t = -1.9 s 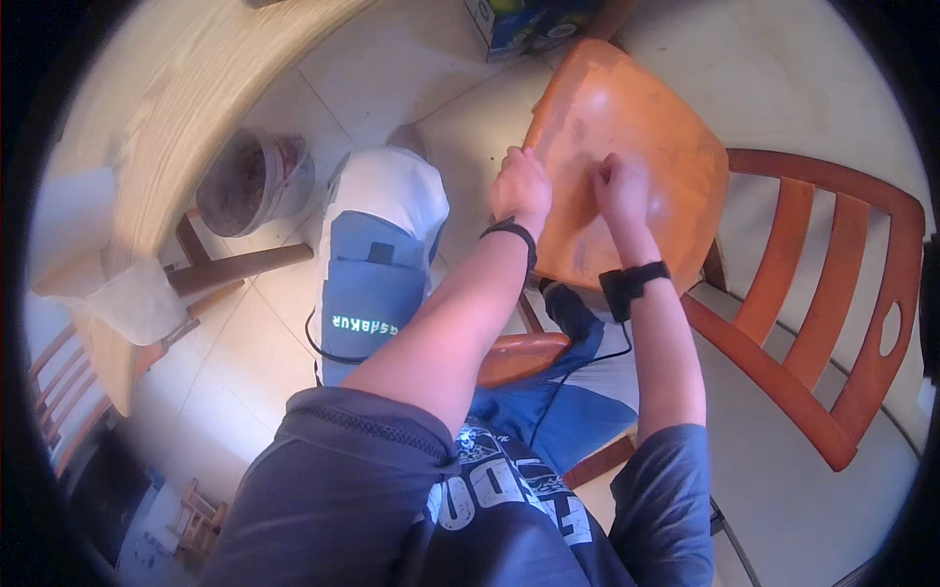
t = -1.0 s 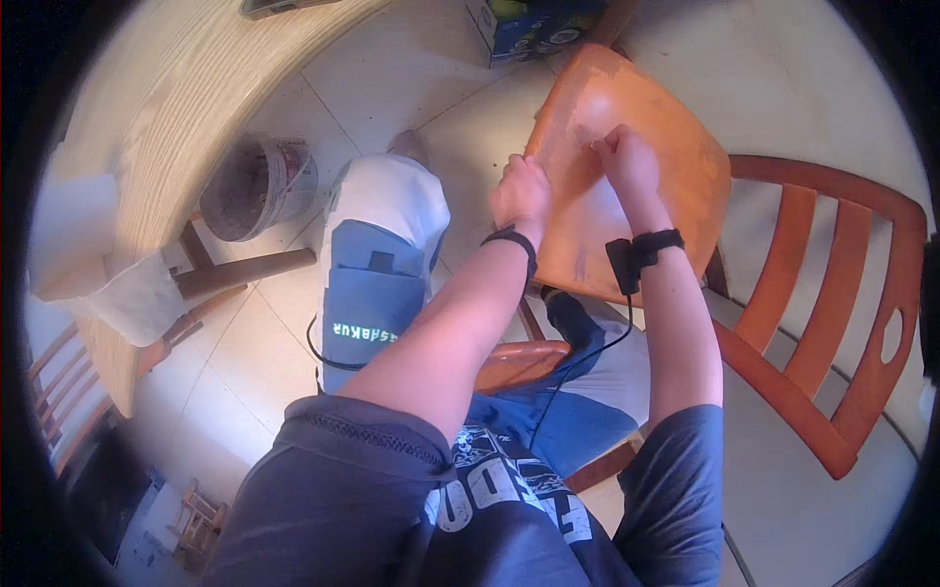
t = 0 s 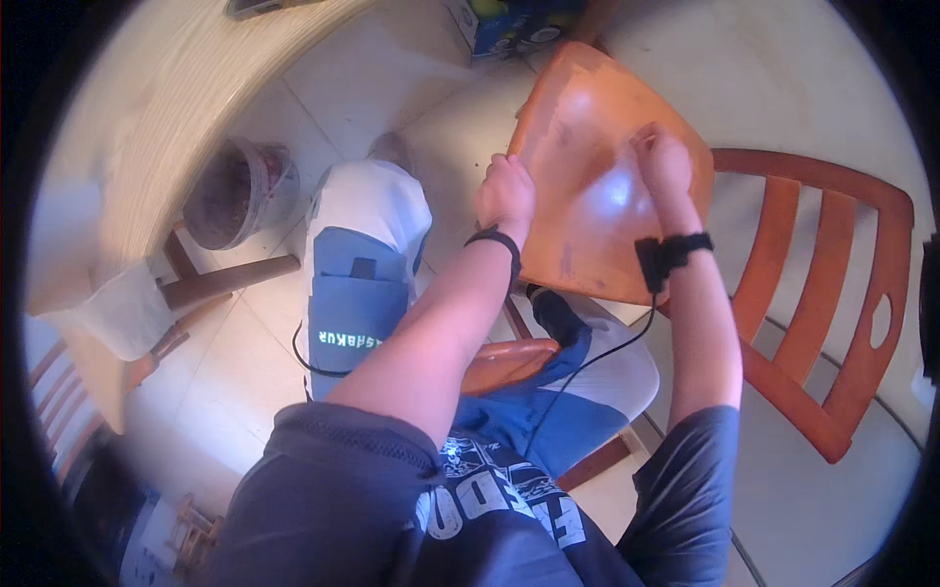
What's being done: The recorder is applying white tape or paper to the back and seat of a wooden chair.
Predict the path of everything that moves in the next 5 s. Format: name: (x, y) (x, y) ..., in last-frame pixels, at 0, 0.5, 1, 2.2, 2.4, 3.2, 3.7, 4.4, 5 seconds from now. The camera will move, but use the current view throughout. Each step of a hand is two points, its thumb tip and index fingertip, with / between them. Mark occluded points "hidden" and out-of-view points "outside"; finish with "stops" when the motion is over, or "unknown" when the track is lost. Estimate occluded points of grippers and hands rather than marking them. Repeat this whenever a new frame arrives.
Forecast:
small crumpled white tissue wad: (640, 144) (608, 183) (574, 225) (630, 179) (638, 173) (637, 177) (637, 179) hidden hidden
right hand: (637, 141)/(642, 140) (616, 150)/(619, 149) (565, 239)/(566, 238) (646, 164)/(645, 164) (634, 174)/(640, 177) (670, 119)/(673, 122) (630, 179)/(636, 180) (682, 115)/(680, 121) (645, 156)/(645, 158)

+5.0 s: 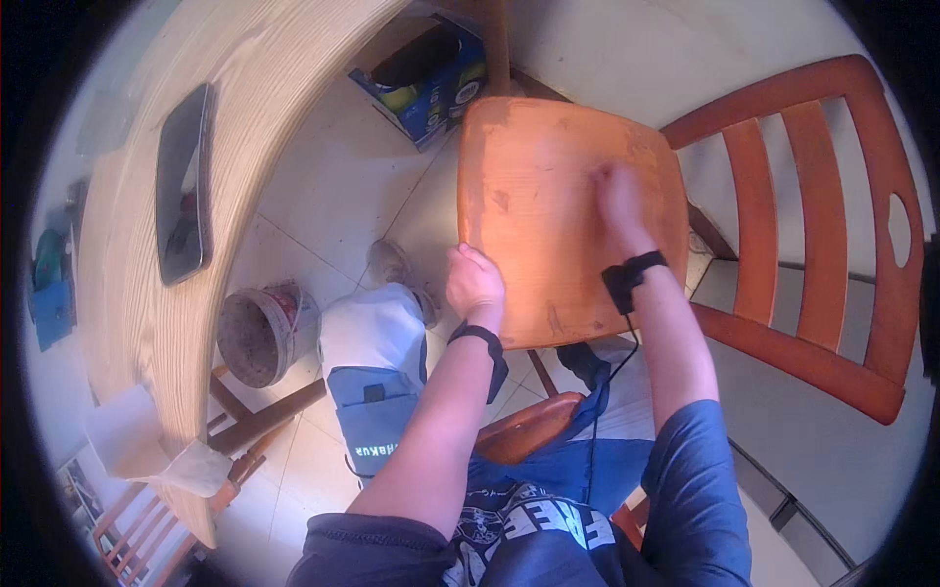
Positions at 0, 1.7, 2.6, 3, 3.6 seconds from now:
small crumpled white tissue wad: hidden hidden (563, 203) (562, 220) (561, 245)
right hand: (599, 174)/(601, 174) (555, 161)/(562, 160) (556, 211)/(563, 209) (566, 145)/(571, 143) (554, 250)/(563, 248)

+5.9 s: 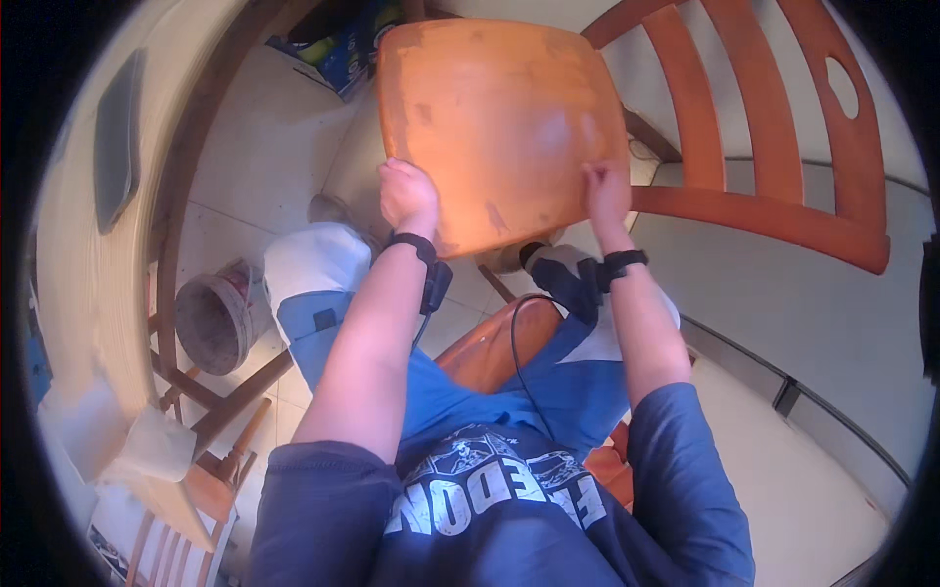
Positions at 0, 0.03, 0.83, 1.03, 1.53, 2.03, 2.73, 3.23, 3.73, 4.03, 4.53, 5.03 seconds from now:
small crumpled white tissue wad: (590, 170) (601, 174) (601, 165) (606, 140) (508, 174) (603, 109) (536, 145) (579, 103) (585, 104) (588, 104) (411, 128) (574, 85)
right hand: (581, 169)/(588, 172) (597, 172)/(605, 177) (594, 161)/(600, 164) (600, 141)/(605, 146) (510, 178)/(513, 173) (598, 105)/(606, 110) (531, 145)/(533, 145) (574, 95)/(579, 97) (472, 154)/(478, 151) (577, 101)/(583, 107) (418, 127)/(424, 126) (569, 82)/(575, 87)

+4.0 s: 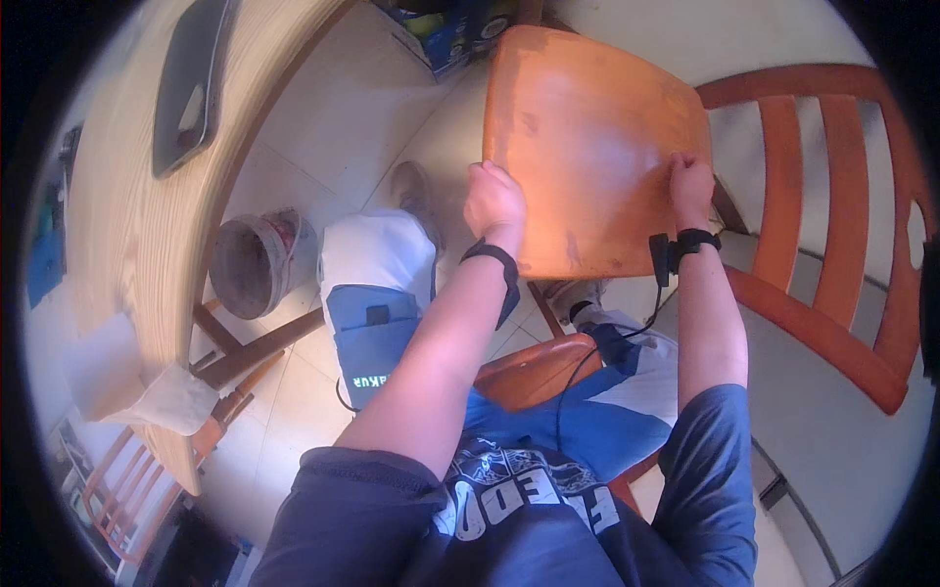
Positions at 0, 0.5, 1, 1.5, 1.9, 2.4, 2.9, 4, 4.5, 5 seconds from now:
small crumpled white tissue wad: (681, 161) (510, 135) (673, 138) (523, 114) (648, 142) (659, 152) (670, 162) (661, 123) (626, 124) (587, 127)
right hand: (673, 156)/(675, 161) (517, 136)/(523, 136) (669, 134)/(673, 139) (525, 120)/(529, 117) (646, 136)/(649, 138) (544, 98)/(549, 98) (672, 161)/(672, 157) (661, 118)/(665, 127) (673, 82)/(676, 85) (571, 137)/(576, 136)

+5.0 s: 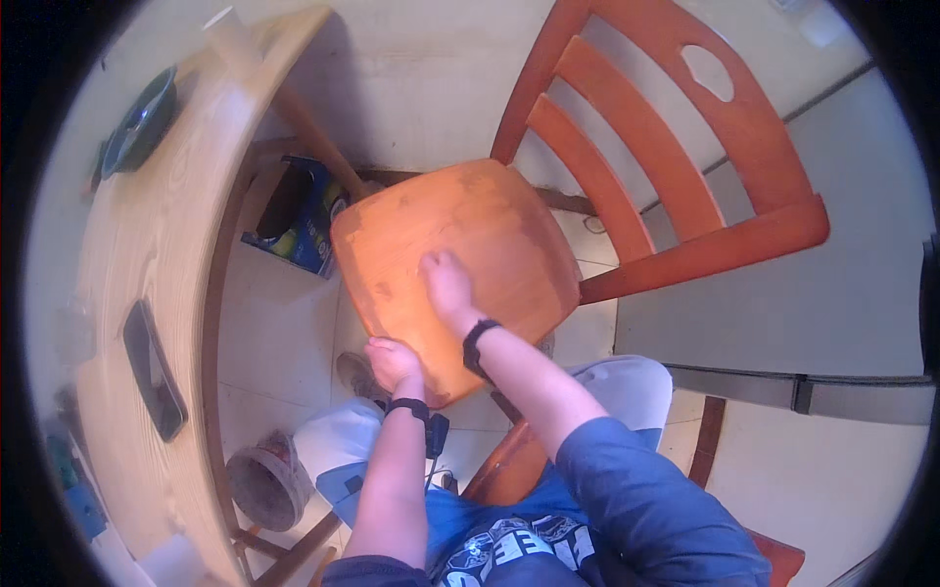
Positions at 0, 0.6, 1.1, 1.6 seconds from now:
small crumpled white tissue wad: (432, 257) (428, 247) (424, 238) (442, 299)
right hand: (425, 273)/(428, 270) (420, 210)/(423, 209) (425, 241)/(428, 237) (472, 292)/(465, 281)

